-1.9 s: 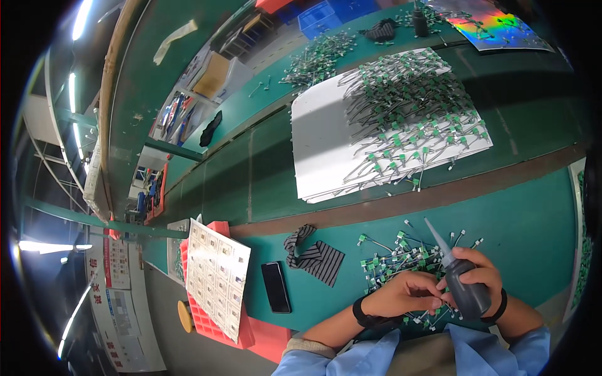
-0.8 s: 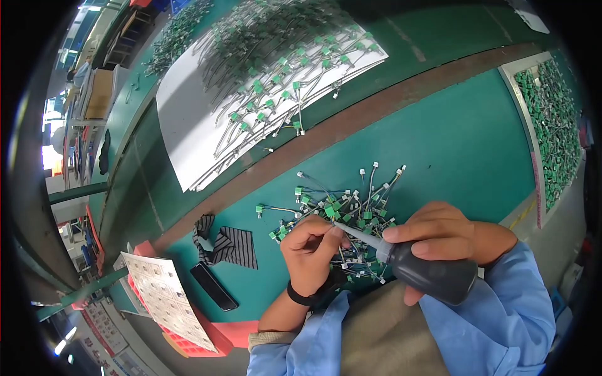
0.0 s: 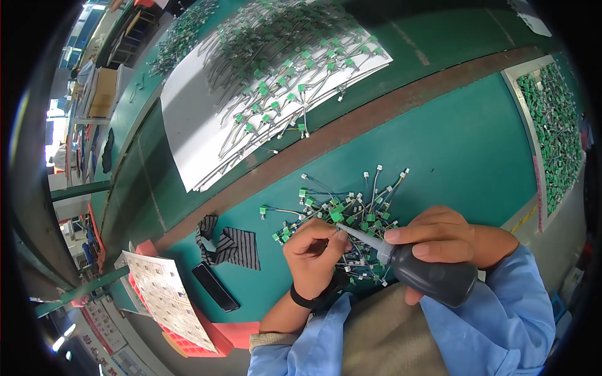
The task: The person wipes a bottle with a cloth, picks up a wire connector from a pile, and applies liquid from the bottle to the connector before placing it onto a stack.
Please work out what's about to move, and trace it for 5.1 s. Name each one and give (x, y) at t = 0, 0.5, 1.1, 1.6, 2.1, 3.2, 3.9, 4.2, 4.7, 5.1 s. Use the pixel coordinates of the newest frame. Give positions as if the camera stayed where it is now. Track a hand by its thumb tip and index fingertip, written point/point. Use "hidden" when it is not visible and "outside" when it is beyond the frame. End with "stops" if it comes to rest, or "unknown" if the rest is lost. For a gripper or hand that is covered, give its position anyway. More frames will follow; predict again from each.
dark squeeze bottle with grey nozzle: (425, 271) (427, 271) (427, 268) (446, 258) (444, 253) (442, 259) (442, 259) (438, 255) (418, 213) (411, 219)
green wire connector: (337, 220) (337, 220) (335, 219) (348, 213) (342, 213) (335, 217) (338, 216) (331, 217) (382, 232) (376, 225)
left hand: (343, 235)/(340, 236) (342, 234)/(339, 237) (339, 233)/(337, 238) (349, 233)/(353, 233) (347, 234)/(350, 229) (339, 236)/(342, 230) (342, 236)/(346, 231) (338, 236)/(343, 231) (371, 251)/(378, 251) (374, 246)/(381, 243)
right hand: (401, 303)/(421, 251) (402, 302)/(422, 250) (403, 299)/(416, 245) (426, 287)/(451, 247) (423, 283)/(458, 240) (410, 294)/(435, 235) (412, 293)/(436, 236) (413, 292)/(438, 233) (397, 222)/(414, 203) (392, 219)/(404, 211)

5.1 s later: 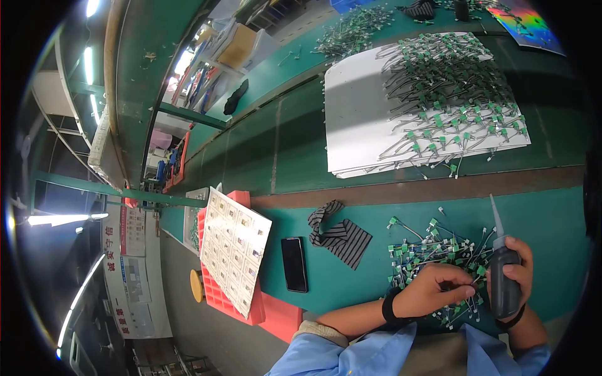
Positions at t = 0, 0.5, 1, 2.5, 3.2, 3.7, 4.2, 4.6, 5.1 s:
dark squeeze bottle with grey nozzle: (505, 278) (535, 307) (506, 319) (506, 320) (503, 322) (508, 322) (504, 321) (506, 325) (518, 306)
green wire connector: (479, 274) (467, 265) (455, 257) (454, 258) (454, 257) (417, 212) (401, 127) (408, 126) hidden
left hand: (468, 291)/(472, 291) (454, 268)/(461, 270) (450, 268)/(452, 272) (449, 272)/(450, 270) (447, 270)/(449, 270) (411, 226)/(417, 226) (390, 135)/(388, 131) (396, 133)/(394, 125) (443, 272)/(455, 260)
right hand: (490, 274)/(507, 269) (511, 321)/(551, 291) (472, 340)/(512, 294) (474, 340)/(513, 296) (471, 340)/(510, 300) (474, 341)/(515, 300) (473, 335)/(511, 298) (471, 342)/(514, 303) (484, 320)/(524, 297)

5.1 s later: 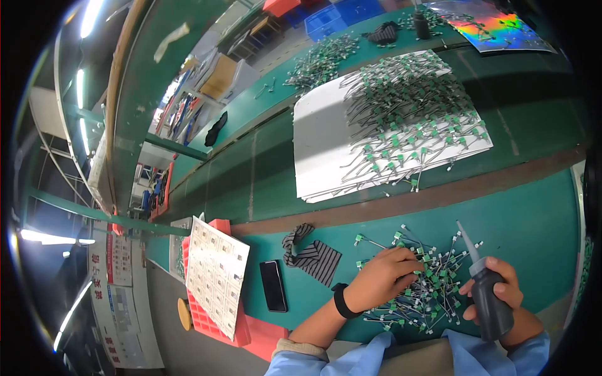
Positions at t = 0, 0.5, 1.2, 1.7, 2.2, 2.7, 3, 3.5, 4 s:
dark squeeze bottle with grey nozzle: (491, 301) (484, 296) (469, 283) (465, 285) (459, 289) (460, 287) (463, 286) (463, 289) (472, 285)
green wire connector: hidden hidden (399, 261) (438, 294) (436, 293) (438, 294) (442, 290) (442, 293) (438, 287)
left hand: (412, 279)/(422, 267) (411, 278)/(421, 265) (392, 267)/(391, 255) (428, 296)/(433, 287) (429, 295)/(431, 277) (427, 304)/(432, 293) (433, 300)/(438, 294) (433, 308)/(436, 303) (430, 300)/(430, 296)
right hand: (458, 319)/(495, 291) (455, 315)/(487, 282) (446, 293)/(464, 276) (442, 301)/(465, 277) (439, 301)/(457, 284) (441, 297)/(457, 283) (442, 294)/(461, 281) (441, 299)/(463, 282) (448, 297)/(475, 276)

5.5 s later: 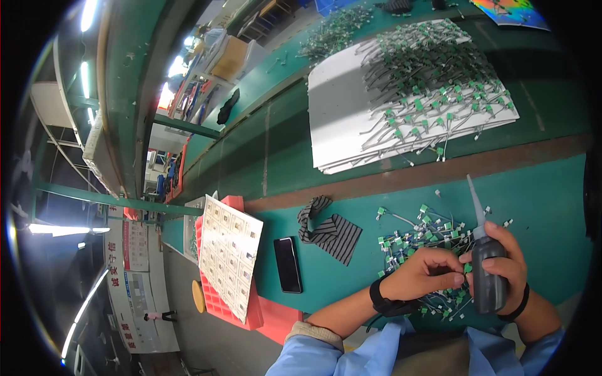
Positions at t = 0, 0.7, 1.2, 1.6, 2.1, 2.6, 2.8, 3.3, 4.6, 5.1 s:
dark squeeze bottle with grey nozzle: (489, 272) (484, 279) (484, 280) (486, 276) (488, 278) (501, 279) (506, 287) (512, 292) (504, 307) (502, 309)
green wire connector: (467, 270) (462, 275) (461, 275) (463, 273) (458, 258) (442, 243) (443, 242) (440, 239) stops
left hand: (457, 280)/(461, 278) (453, 281)/(459, 283) (449, 290)/(456, 284) (451, 287)/(456, 283) (446, 274)/(450, 271) (439, 260)/(443, 259) (439, 258)/(443, 254) (436, 257)/(440, 256) stops
right hand: (472, 277)/(487, 264) (468, 284)/(481, 275) (467, 282)/(481, 274) (468, 280)/(484, 270) (468, 291)/(488, 269) (469, 295)/(498, 265) (470, 310)/(514, 267) (475, 325)/(520, 266) (468, 331)/(514, 282) (464, 336)/(515, 280)

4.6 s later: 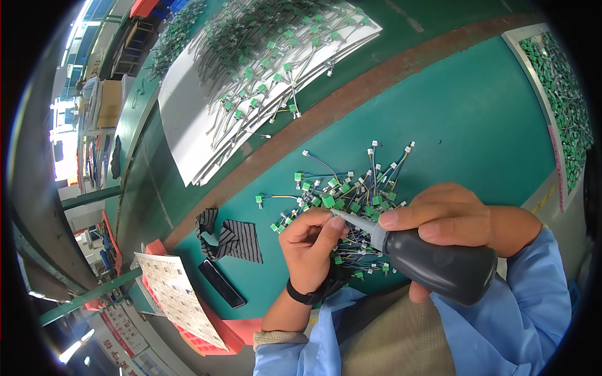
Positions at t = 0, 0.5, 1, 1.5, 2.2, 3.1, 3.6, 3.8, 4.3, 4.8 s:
dark squeeze bottle with grey nozzle: (435, 262) (434, 264) (435, 264) (437, 261) (419, 221) (436, 282) (428, 277) (427, 277) (429, 277) (437, 270)
green wire connector: (329, 205) (329, 204) (328, 204) (327, 204) (333, 217) (329, 206) (328, 205) (329, 205) (329, 206) (266, 192)
left hand: (337, 222)/(336, 218) (336, 222)/(335, 218) (334, 222)/(335, 217) (333, 222)/(333, 218) (333, 236)/(342, 230) (325, 219)/(337, 218) (326, 220)/(338, 220) (327, 220)/(339, 220) (326, 221)/(339, 220) (266, 207)/(282, 202)
right hand: (403, 297)/(430, 235) (403, 301)/(428, 234) (404, 295)/(431, 236) (408, 298)/(427, 232) (388, 255)/(407, 218) (402, 314)/(430, 259) (397, 305)/(417, 253) (397, 305)/(419, 251) (399, 304)/(420, 250) (400, 299)/(431, 244)

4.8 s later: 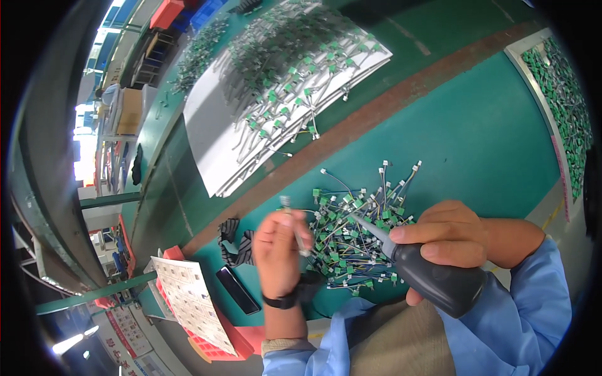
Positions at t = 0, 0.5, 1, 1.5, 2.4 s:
dark squeeze bottle with grey nozzle: (435, 275) (430, 275) (443, 266) (450, 256) (440, 221)
green wire connector: (287, 206) (236, 115) hidden hidden hidden
left hand: (287, 219)/(301, 215) (226, 126)/(227, 123) (225, 267)/(201, 258) (247, 288)/(221, 288) (314, 233)/(303, 226)
right hand: (403, 304)/(428, 251) (396, 294)/(422, 253) (422, 296)/(438, 246) (441, 291)/(449, 227) (433, 245)/(447, 196)

